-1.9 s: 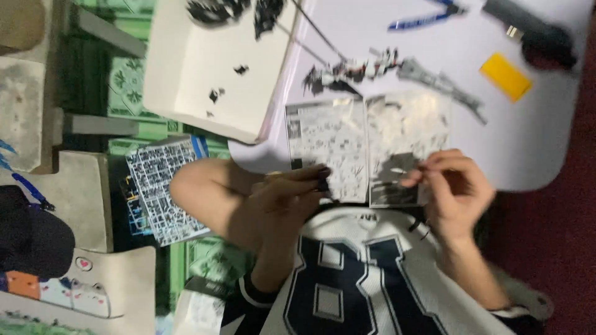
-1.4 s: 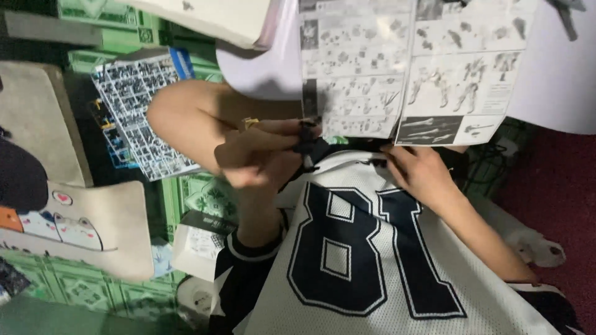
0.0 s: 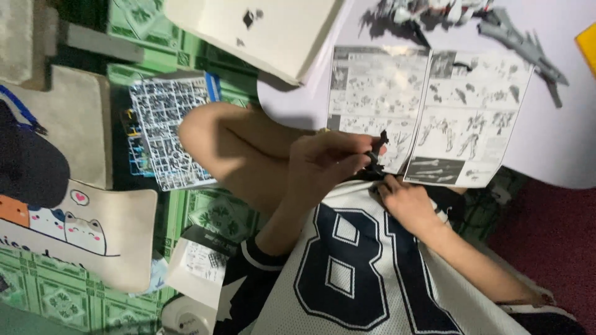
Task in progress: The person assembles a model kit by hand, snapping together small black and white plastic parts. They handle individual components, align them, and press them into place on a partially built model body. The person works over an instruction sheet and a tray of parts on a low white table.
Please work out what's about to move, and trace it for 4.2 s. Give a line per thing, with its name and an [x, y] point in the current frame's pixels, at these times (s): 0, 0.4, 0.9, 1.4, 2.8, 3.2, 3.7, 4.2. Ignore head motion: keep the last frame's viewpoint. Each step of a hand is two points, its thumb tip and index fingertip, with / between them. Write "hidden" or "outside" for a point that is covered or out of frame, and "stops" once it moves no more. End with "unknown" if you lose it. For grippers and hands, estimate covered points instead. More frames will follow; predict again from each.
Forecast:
black jointed model assembly: [376, 155] [427, 142] hidden hidden hidden hidden hidden hidden
left hand: [370, 163]/[366, 146] [410, 152]/[412, 138] unknown
right hand: [386, 198]/[383, 190] [426, 239]/[419, 232] unknown

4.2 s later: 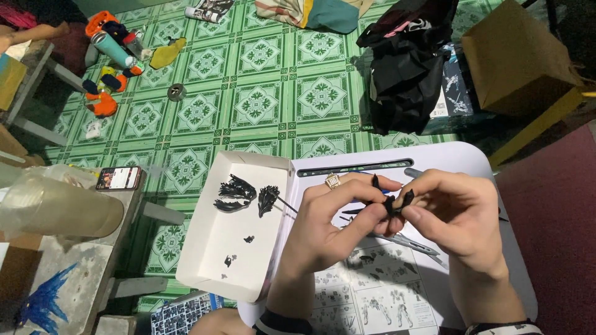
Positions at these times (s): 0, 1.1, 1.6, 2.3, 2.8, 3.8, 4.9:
black jointed model assembly: [387, 203] [372, 215] [378, 237] [379, 244] [376, 237] [376, 230] [370, 222]
small curved black piece: [406, 200] [408, 222] [418, 233] [420, 238] [418, 230] [416, 232] [408, 228]
left hand: [381, 208]/[387, 207] [383, 225]/[387, 218] [389, 234]/[380, 245] [390, 238]/[377, 249] [387, 232]/[383, 237] [385, 230]/[384, 232] [370, 226]/[382, 222]
right hand: [403, 211]/[398, 204] [404, 230]/[400, 213] [413, 237]/[411, 216] [408, 232]/[416, 218] [405, 226]/[412, 211] [407, 229]/[410, 213] [407, 222]/[402, 206]

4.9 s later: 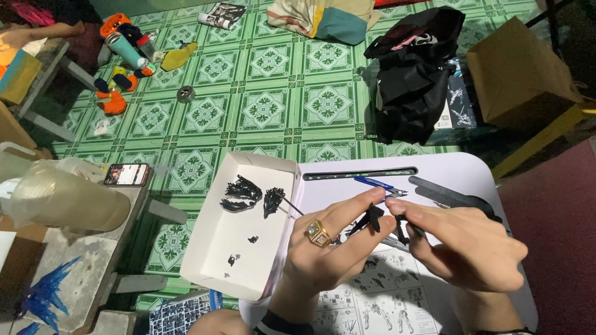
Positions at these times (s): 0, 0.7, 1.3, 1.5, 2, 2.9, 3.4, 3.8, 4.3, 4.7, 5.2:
black jointed model assembly: [378, 221] [381, 227] [384, 226] [384, 221] [388, 221] [387, 233] [387, 227] [385, 226] [382, 222] [376, 219] [376, 213]
small curved black piece: [413, 228] [417, 239] [410, 229] [407, 220] [407, 211] [407, 219] [400, 213] [396, 212] [391, 210] [386, 207] [384, 201]
left hand: [379, 222]/[391, 218] [388, 228]/[392, 223] [393, 219]/[388, 220] [393, 218]/[393, 216] [391, 231]/[385, 202] [379, 225]/[390, 211] [377, 217]/[388, 204] [373, 215]/[383, 201] [372, 216]/[379, 196] [365, 212]/[376, 194] [372, 213]/[374, 186]
right hand: [412, 223]/[409, 207] [412, 238]/[410, 219] [408, 221]/[407, 208] [407, 231]/[418, 206] [416, 216]/[428, 203] [414, 229]/[425, 218] [403, 223]/[415, 215] [397, 223]/[410, 216] [393, 221]/[404, 213] [388, 221]/[397, 212] [388, 214]/[395, 209]

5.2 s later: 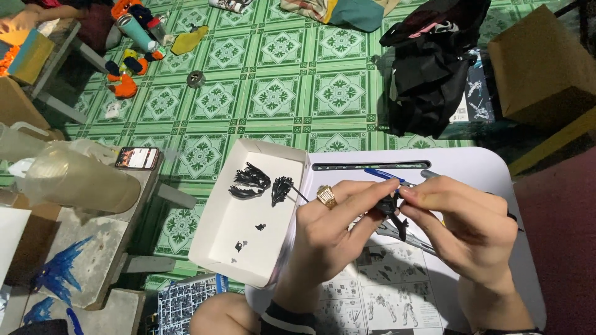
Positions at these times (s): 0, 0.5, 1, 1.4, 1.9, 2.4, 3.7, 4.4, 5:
black jointed model assembly: [389, 207] [391, 209] [425, 235] [422, 234] [416, 228] [410, 210] [349, 171] [364, 195] [380, 191]
small curved black piece: [398, 195] [415, 198] [437, 205] [437, 210] [433, 199] [424, 183] [365, 155] [385, 178] [387, 171]
small curved black piece: hidden hidden hidden hidden hidden [398, 256] hidden [438, 247] [420, 186]
left hand: [385, 207]/[389, 180] [405, 215]/[392, 188] [450, 280]/[423, 225] [433, 253]/[417, 218] [428, 260]/[407, 213] [415, 228]/[401, 208] [351, 195]/[358, 185] [369, 220]/[367, 206] [387, 220]/[385, 203]
right hand: [401, 209]/[409, 204] [422, 206]/[424, 184] [446, 204]/[449, 191] [447, 210]/[449, 197] [500, 206]/[500, 194] outside [375, 262]/[385, 262] [455, 243]/[442, 234] [429, 179]/[414, 177]

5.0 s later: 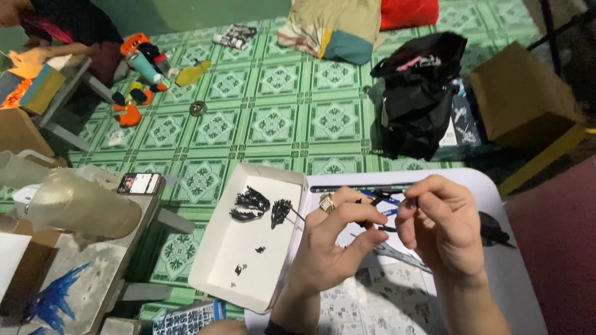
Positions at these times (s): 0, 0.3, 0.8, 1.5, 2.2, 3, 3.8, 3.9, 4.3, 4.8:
black jointed model assembly: [377, 207] [374, 205] [373, 200] [367, 202] [364, 207] [363, 209] [377, 231] [380, 234] [386, 229] [391, 237]
small curved black piece: [413, 202] [400, 205] [389, 211] [383, 215] [377, 217] [375, 222] [401, 226] [404, 231] [409, 230] [416, 237]
left hand: [384, 233]/[382, 218] [383, 223]/[383, 209] [377, 217]/[376, 205] [370, 217]/[374, 207] [368, 223]/[372, 209] [367, 225]/[370, 209] [388, 242]/[372, 216] [384, 241]/[373, 221] [384, 234]/[379, 214] [359, 230]/[382, 220]
right hand: [421, 196]/[408, 195] [410, 200]/[403, 199] [401, 211]/[402, 203] [393, 220]/[395, 211] [386, 224]/[389, 213] [380, 228]/[387, 215] [402, 241]/[404, 228] [402, 239]/[402, 226] [401, 222]/[405, 211] [405, 227]/[407, 210]

